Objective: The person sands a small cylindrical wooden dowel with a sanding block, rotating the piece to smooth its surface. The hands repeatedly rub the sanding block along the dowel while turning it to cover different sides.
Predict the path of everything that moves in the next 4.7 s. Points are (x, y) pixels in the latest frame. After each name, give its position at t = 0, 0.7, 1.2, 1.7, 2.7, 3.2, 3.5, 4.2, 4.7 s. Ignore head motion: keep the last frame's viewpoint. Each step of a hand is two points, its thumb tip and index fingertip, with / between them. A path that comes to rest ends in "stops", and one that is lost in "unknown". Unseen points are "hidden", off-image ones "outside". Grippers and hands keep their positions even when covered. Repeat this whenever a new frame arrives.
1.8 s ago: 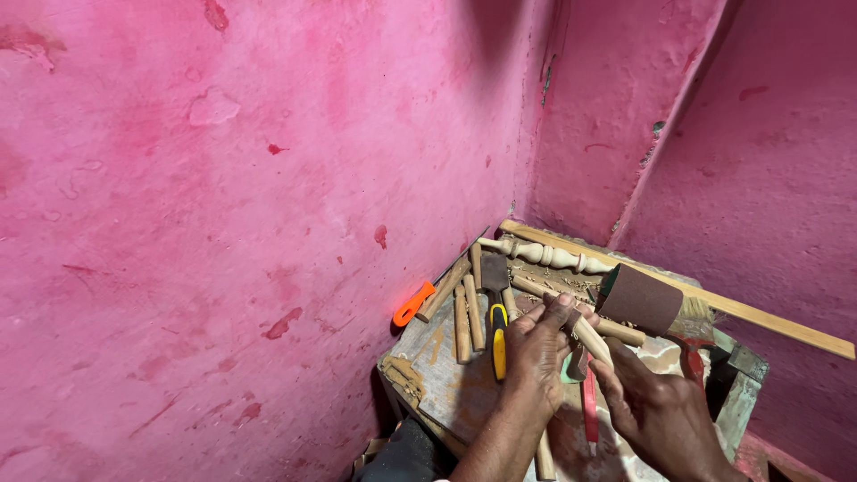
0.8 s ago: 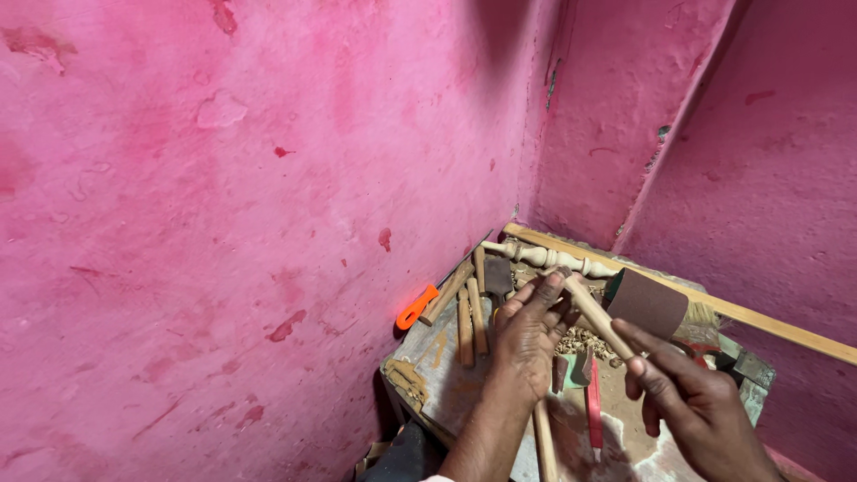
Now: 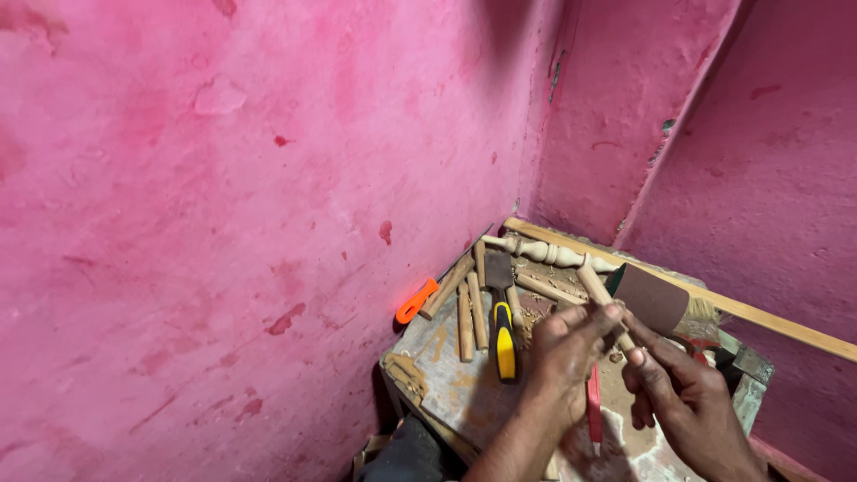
short pale wooden dowel: (609, 312) (603, 325) (605, 328) (649, 315) (591, 355) (597, 353) (606, 357) (625, 375) (624, 362)
worn brown sandpaper piece: (599, 328) (584, 291) (581, 289) (590, 319) (678, 349) (667, 349) (674, 354) (666, 349) (648, 360)
left hand: (614, 312)/(613, 317) (580, 286)/(586, 286) (577, 281)/(579, 283) (594, 304)/(596, 282) (577, 295)/(608, 319) (604, 302)/(623, 302) (608, 314)/(621, 301) (632, 322)/(652, 314) (626, 316)/(647, 311)
right hand: (631, 362)/(623, 323) (628, 361)/(613, 326) (637, 355)/(610, 316) (685, 345)/(665, 298) (674, 345)/(668, 339) (676, 347)/(666, 337) (679, 350)/(672, 323) (670, 339)/(674, 329) (644, 360)/(647, 356)

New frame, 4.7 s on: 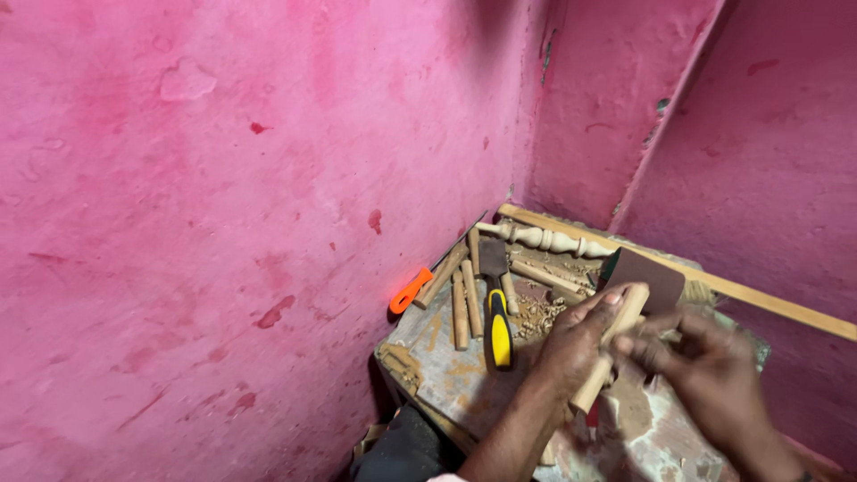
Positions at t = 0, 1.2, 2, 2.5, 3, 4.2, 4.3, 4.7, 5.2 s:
short pale wooden dowel: (611, 347) (597, 347) (595, 337) (585, 328) (591, 333) (590, 342) (590, 339) (577, 322) (580, 330)
worn brown sandpaper piece: (635, 344) (674, 312) (625, 318) (604, 330) (620, 314) (621, 311) (620, 318) (580, 357) (602, 325)
left hand: (612, 301)/(634, 294) (600, 307)/(615, 317) (592, 290)/(614, 299) (582, 282)/(603, 287) (589, 287)/(610, 301) (595, 293)/(609, 318) (590, 292)/(607, 313) (572, 279)/(601, 289) (580, 284)/(612, 292)
right hand: (631, 344)/(634, 340) (674, 324)/(677, 300) (631, 351)/(620, 311) (631, 354)/(604, 324) (637, 343)/(608, 313) (638, 341)/(620, 302) (629, 342)/(614, 309) (613, 366)/(585, 340) (621, 343)/(594, 322)

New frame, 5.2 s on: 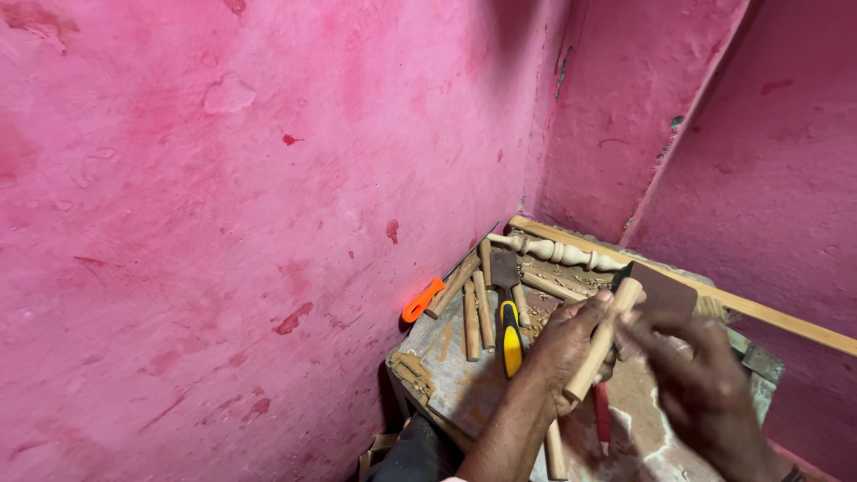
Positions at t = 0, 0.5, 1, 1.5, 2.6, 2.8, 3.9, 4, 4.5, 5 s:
short pale wooden dowel: (603, 339) (600, 346) (565, 315) (573, 321) (599, 336) (593, 327) (603, 331) (605, 330) (606, 332) (584, 324)
worn brown sandpaper piece: (628, 335) (639, 323) (651, 363) hidden (635, 385) stops
green-backed reddish sandpaper piece: hidden hidden (583, 357) (593, 365) (648, 342) (651, 345) (667, 350) (671, 348) (675, 353) (656, 337)
left hand: (604, 293)/(637, 303) (605, 297)/(630, 319) (555, 276)/(585, 283) (569, 284)/(585, 297) (630, 341)/(624, 326) (624, 332)/(628, 318) (634, 332)/(638, 325) (635, 333)/(641, 324) (636, 336)/(646, 332) (635, 322)/(618, 318)
right hand: (644, 354)/(618, 331) (649, 339)/(629, 307) (674, 367)/(666, 351) (599, 368)/(614, 338) (674, 356)/(662, 333) (673, 355)/(665, 338) (686, 358)/(661, 355) (683, 362)/(662, 367) (670, 368)/(655, 352) (675, 362)/(661, 343)

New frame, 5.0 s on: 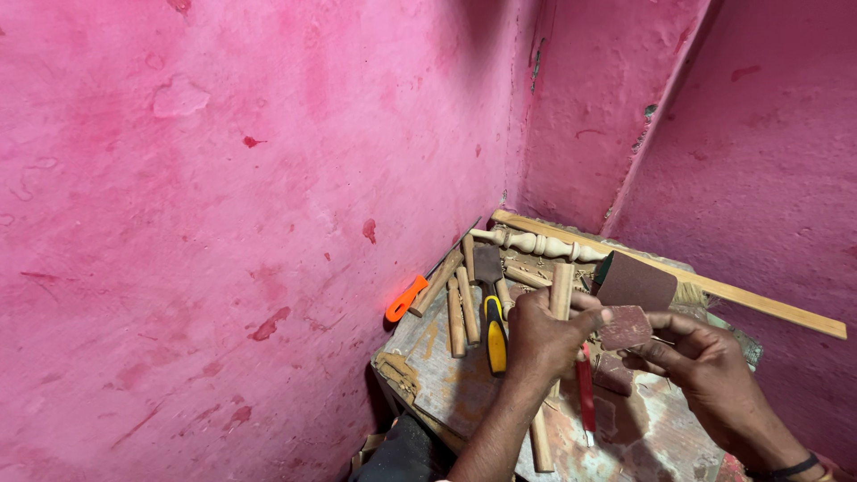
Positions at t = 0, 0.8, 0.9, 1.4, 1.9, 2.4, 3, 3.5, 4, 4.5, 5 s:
short pale wooden dowel: (560, 317) (566, 327) (566, 328) (572, 331) (572, 328) (573, 331) (577, 334) (574, 335) (580, 339) (584, 346) (587, 343)
left hand: (609, 313)/(593, 309) (605, 323)/(588, 321) (603, 325)/(589, 323) (614, 326)/(597, 328) (619, 316)/(603, 321) (618, 316)/(604, 320) (618, 335)/(596, 331) (610, 333)/(592, 334) (607, 342)/(590, 333) (614, 352)/(602, 338) (613, 344)/(606, 339)
right hand: (651, 350)/(638, 331) (635, 342)/(625, 346) (637, 348)/(623, 347) (642, 340)/(645, 331) (645, 341)/(642, 326) (634, 344)/(633, 316) (650, 333)/(642, 318) (635, 344)/(641, 337) (640, 340)/(640, 321) (647, 345)/(646, 346) (643, 340)/(643, 333)

